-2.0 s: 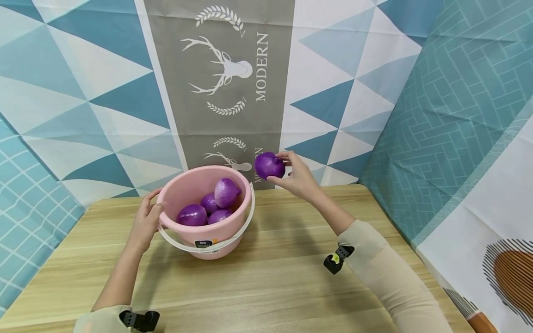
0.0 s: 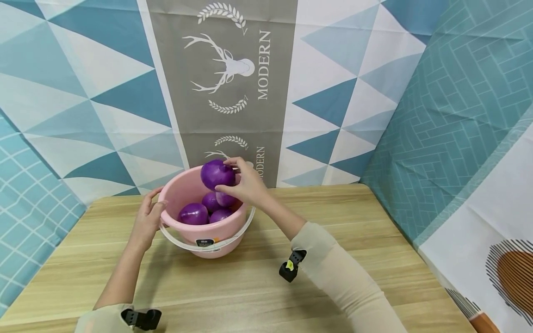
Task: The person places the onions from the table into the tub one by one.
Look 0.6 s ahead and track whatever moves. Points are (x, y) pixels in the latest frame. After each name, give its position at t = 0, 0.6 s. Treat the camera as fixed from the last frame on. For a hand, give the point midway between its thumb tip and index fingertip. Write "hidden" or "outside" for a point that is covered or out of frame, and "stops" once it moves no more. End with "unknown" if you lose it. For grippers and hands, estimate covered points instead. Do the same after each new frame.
purple onion: (217, 175) (201, 214)

